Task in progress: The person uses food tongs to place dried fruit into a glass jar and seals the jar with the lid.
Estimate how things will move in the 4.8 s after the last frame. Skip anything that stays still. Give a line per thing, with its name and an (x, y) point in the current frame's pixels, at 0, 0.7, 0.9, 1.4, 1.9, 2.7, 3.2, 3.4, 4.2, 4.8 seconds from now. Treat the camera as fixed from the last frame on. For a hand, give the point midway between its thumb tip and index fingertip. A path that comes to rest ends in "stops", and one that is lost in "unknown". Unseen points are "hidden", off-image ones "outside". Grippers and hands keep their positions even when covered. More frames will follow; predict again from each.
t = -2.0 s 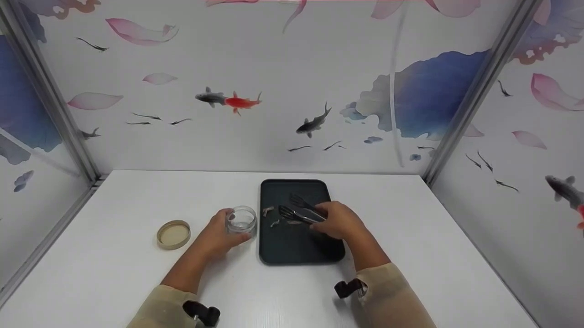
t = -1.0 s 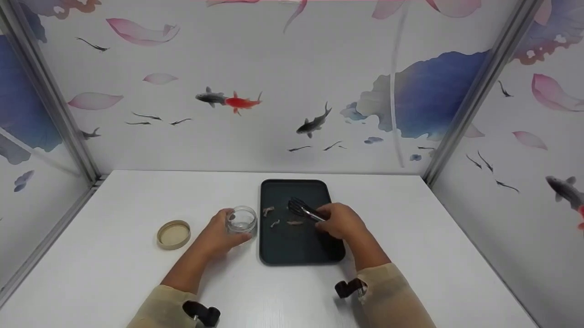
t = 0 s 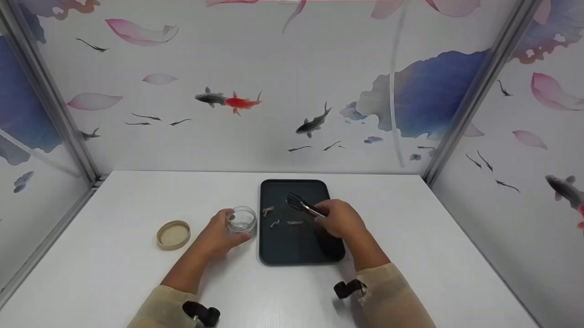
metal food tongs: (308, 208) (302, 202) (299, 201) (285, 205) (272, 213) (266, 218) (273, 215) (277, 212) (298, 203) (309, 213)
dried fruit piece: hidden (278, 192) (274, 192) (259, 196) (244, 204) hidden hidden hidden hidden hidden
right hand: (320, 215) (312, 209) (310, 209) (296, 212) (284, 219) (279, 224) (285, 220) (289, 216) (309, 209) (319, 219)

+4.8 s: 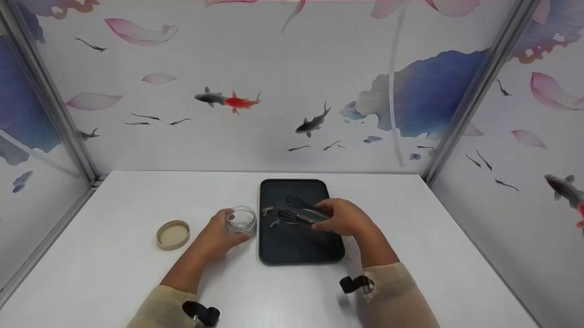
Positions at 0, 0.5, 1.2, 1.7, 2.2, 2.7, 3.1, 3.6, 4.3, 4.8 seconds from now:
metal food tongs: (308, 212) (313, 219) (314, 216) (315, 214) (314, 208) (308, 202) (300, 203) (283, 206) (267, 213) (265, 214)
dried fruit piece: (294, 223) (294, 223) (295, 219) (296, 216) (295, 207) (290, 199) (280, 199) (260, 201) (243, 206) (243, 216)
right hand: (319, 218) (324, 224) (326, 223) (326, 221) (325, 214) (319, 209) (310, 209) (293, 213) (277, 219) (274, 219)

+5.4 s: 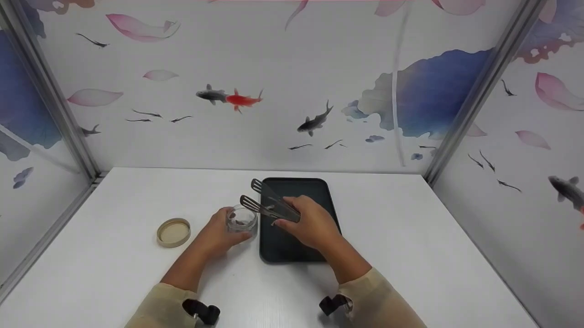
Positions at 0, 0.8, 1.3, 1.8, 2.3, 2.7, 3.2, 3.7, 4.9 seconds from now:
metal food tongs: (275, 206) (295, 206) (298, 214) (298, 219) (298, 220) (298, 218) (296, 213) (288, 207) (267, 214)
dried fruit piece: (275, 221) (275, 221) (275, 221) (275, 221) (276, 220) (276, 218) (275, 209) (265, 201) (242, 209)
right hand: (284, 211) (303, 212) (308, 220) (309, 226) (310, 226) (310, 226) (309, 219) (302, 214) (278, 222)

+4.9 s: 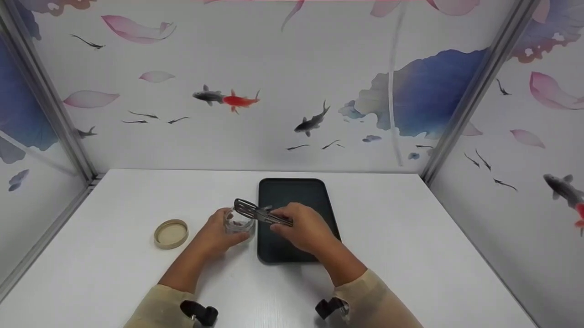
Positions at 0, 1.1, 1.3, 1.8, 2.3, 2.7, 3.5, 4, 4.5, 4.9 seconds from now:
metal food tongs: (265, 214) (278, 202) (282, 201) (286, 205) (286, 210) (287, 214) (287, 214) (288, 213) (289, 205) (288, 203)
dried fruit piece: (265, 210) (265, 210) (265, 210) (265, 210) (265, 210) (265, 210) (264, 208) (264, 207) (264, 200) (264, 195)
right hand: (275, 222) (286, 211) (291, 209) (295, 211) (297, 216) (297, 219) (298, 221) (299, 221) (300, 216) (300, 212)

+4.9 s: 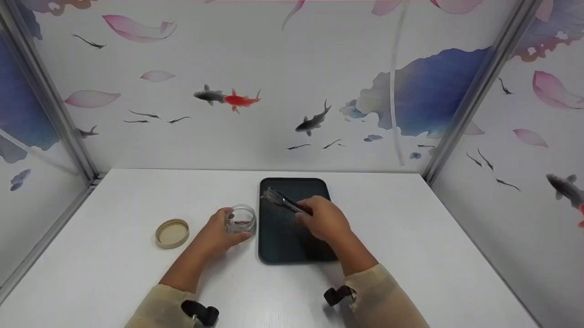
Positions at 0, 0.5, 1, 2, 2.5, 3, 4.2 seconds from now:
metal food tongs: (289, 202) (285, 201) (272, 208) (271, 208) (295, 194) (322, 187) (368, 200)
dried fruit piece: (265, 195) (258, 192) (241, 198) (237, 221) hidden hidden hidden
right hand: (301, 212) (296, 209) (283, 215) (282, 215) (304, 200) (331, 194) (372, 205)

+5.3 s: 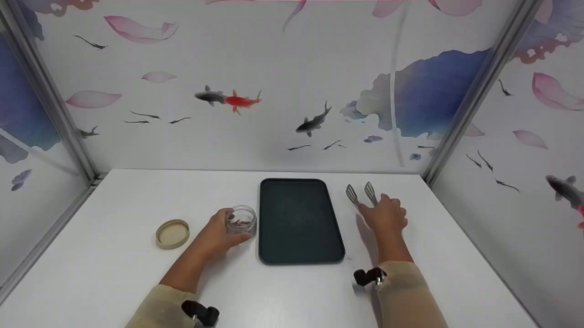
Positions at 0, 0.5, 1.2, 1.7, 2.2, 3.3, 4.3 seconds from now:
metal food tongs: (368, 202) (374, 215) stops
left hand: (246, 222) (246, 221) (245, 221) (244, 221) (244, 222) (241, 223) (193, 218)
right hand: (374, 201) (344, 186) (287, 200) (267, 208) (253, 216) (247, 220) (247, 222)

